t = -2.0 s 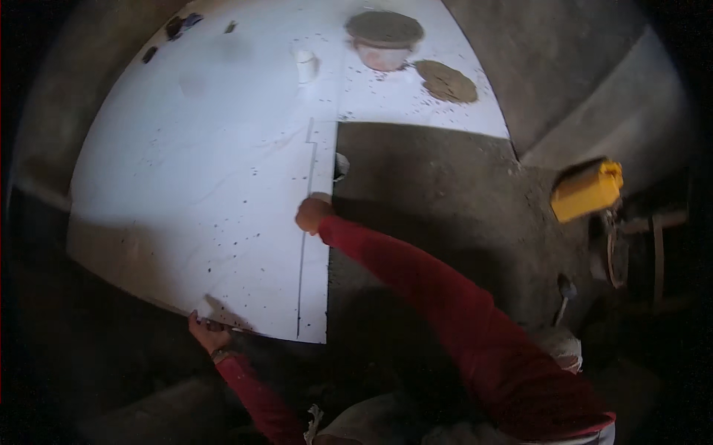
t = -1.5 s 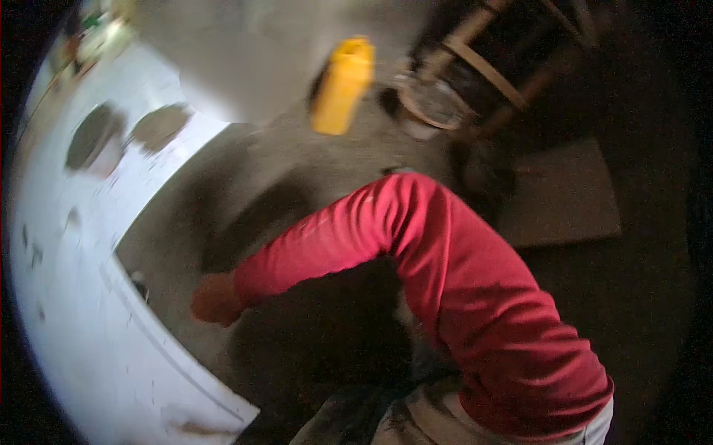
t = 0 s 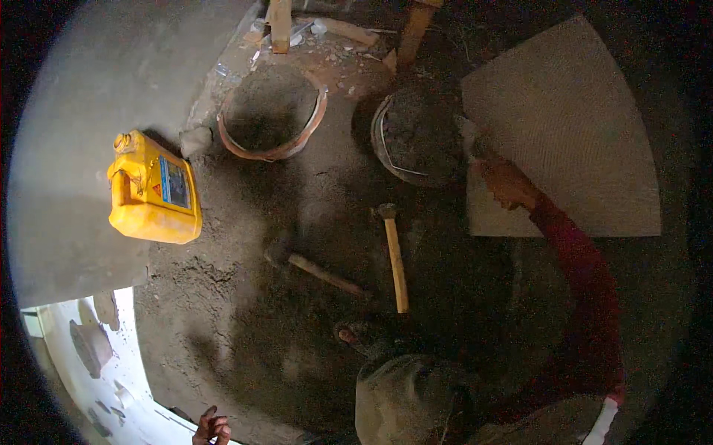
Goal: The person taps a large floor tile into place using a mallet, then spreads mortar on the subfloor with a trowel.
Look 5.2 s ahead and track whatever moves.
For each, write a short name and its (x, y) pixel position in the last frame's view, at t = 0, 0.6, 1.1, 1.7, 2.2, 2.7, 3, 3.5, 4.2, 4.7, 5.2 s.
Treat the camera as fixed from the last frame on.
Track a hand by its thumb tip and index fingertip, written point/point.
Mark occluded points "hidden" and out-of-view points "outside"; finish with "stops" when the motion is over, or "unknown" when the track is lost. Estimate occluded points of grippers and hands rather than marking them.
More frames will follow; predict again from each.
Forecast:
pointed trowel with wooden handle: (475, 145) (439, 146) (451, 144) (426, 119) (180, 295) (165, 293) (173, 320) (152, 291) (168, 307) (158, 309) (154, 292)
left hand: (226, 429)/(217, 409) (237, 431)/(230, 410) (251, 429)/(224, 404) (322, 444)/(295, 422) outside outside outside outside outside outside outside
right hand: (486, 173)/(484, 171) (459, 165)/(448, 152) (457, 163)/(455, 173) (473, 163)/(465, 166) (207, 297)/(214, 290) (176, 293)/(185, 287) (190, 328)/(188, 317) (163, 296)/(167, 283) (178, 301)/(191, 304) (181, 321)/(180, 313) (163, 296)/(166, 284)

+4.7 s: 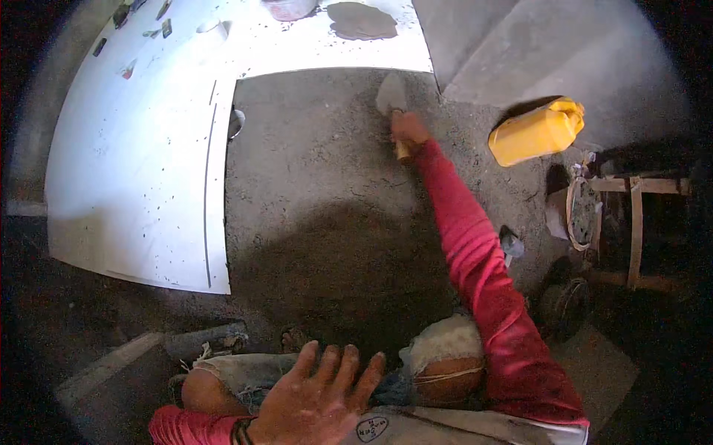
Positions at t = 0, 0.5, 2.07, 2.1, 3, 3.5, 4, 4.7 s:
pointed trowel with wooden handle: (392, 100) (416, 98) (432, 125) (428, 126) (374, 182) (586, 331) (560, 312) (564, 320)
left hand: (357, 397)/(376, 359) (379, 407)/(386, 359) (366, 414)/(374, 373) (361, 413)/(369, 373) (386, 405)/(391, 358) (357, 357)/(371, 320) (364, 330)/(376, 287) (396, 322)/(397, 314)
right hand: (385, 130)/(391, 128) (419, 112)/(425, 114) (424, 150)/(425, 140) (423, 159)/(425, 148) (392, 202)/(395, 200) (575, 349)/(576, 348) (552, 328)/(551, 323) (556, 335)/(552, 332)

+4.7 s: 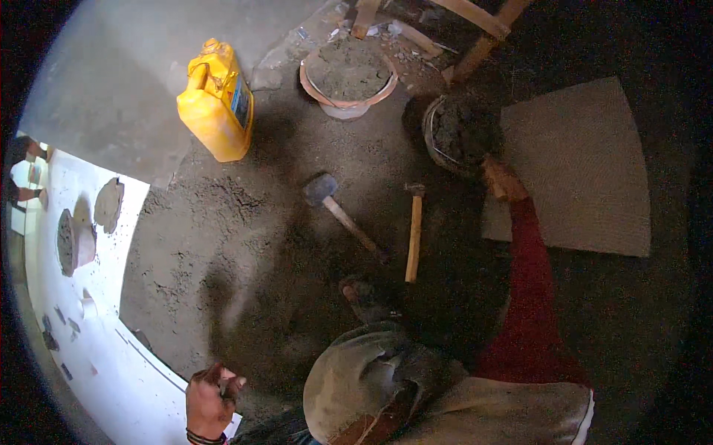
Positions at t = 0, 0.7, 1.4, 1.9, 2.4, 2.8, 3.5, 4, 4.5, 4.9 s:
pointed trowel with wooden handle: (479, 142) (319, 167) (141, 249) (143, 286) (147, 262) (157, 245) (147, 267) (188, 284) (477, 120) (475, 139)
left hand: (239, 386)/(233, 381) (282, 398)/(262, 377) outside/(266, 431) outside outside/(240, 443) outside outside outside (266, 418)/(241, 397) (264, 399)/(242, 384)
right hand: (488, 164)/(484, 163) (356, 178)/(352, 172) (154, 256)/(161, 246) (152, 292)/(164, 290) (160, 264)/(160, 250) (169, 249)/(180, 252) (161, 273)/(165, 265) (198, 280)/(204, 266) (496, 158)/(502, 151) (480, 157)/(483, 158)

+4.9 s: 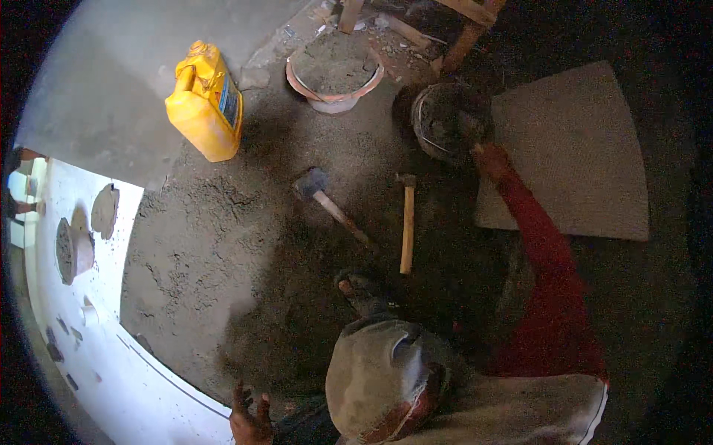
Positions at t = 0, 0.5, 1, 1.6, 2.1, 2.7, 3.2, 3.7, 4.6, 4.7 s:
pointed trowel with wooden handle: (469, 130) (455, 124) (426, 125) (363, 129) (210, 213) (213, 242) (209, 273) (264, 215) (379, 179) (412, 121)
left hand: (267, 397)/(245, 383) (271, 391)/(251, 378) (276, 379)/(251, 366) (295, 418)/(255, 401) (317, 438)/(271, 419) outside/(272, 444) outside/(269, 441) outside/(268, 439) (292, 419)/(278, 400) (293, 409)/(280, 389)
right hand: (474, 149)/(478, 149) (449, 143)/(453, 136) (434, 140)/(437, 136) (414, 157)/(408, 156) (244, 225)/(254, 218) (235, 250)/(241, 231) (228, 279)/(238, 268) (279, 222)/(276, 203) (409, 216)/(413, 211) (435, 155)/(439, 151)

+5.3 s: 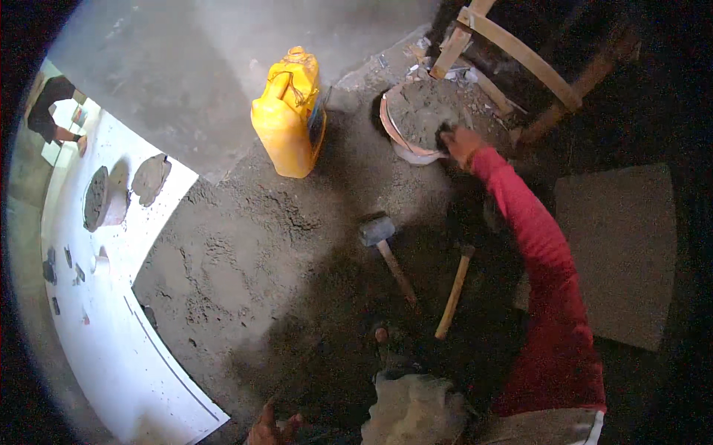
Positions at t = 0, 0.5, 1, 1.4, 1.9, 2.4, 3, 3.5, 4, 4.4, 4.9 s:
pointed trowel with wooden handle: (439, 126) (431, 120) (447, 112) (279, 245) (262, 296) (199, 267) (200, 269) (230, 230) (294, 289) (473, 96) (446, 125)
left hand: (293, 418)/(276, 398) (292, 420)/(274, 398) (295, 444)/(262, 423) outside/(275, 436) outside outside outside outside outside/(285, 439) (280, 430)/(264, 410) (278, 427)/(260, 409)
right hand: (442, 133)/(451, 135) (432, 130)/(437, 143) (470, 124)/(461, 124) (310, 263)/(309, 253) (277, 290)/(276, 274) (212, 269)/(215, 252) (218, 274)/(226, 264) (243, 242)/(257, 233) (337, 302)/(338, 290) (496, 127)/(500, 119) (458, 139)/(468, 135)

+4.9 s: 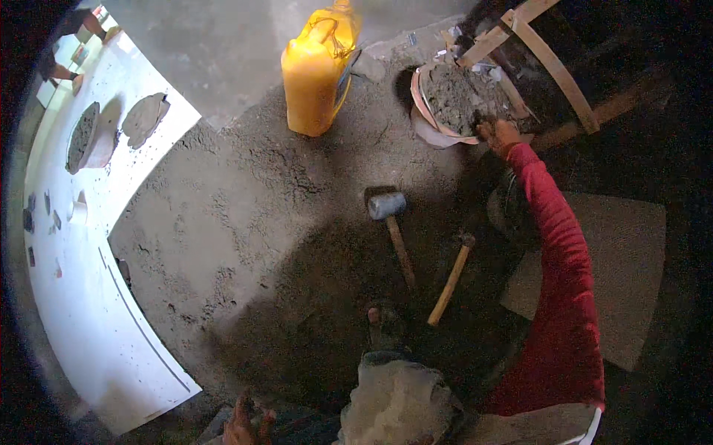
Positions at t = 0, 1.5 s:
pointed trowel with wooden handle: (470, 115) (225, 314)
left hand: (266, 412)/(246, 391) outside
right hand: (481, 132)/(489, 129) (257, 325)/(248, 312)

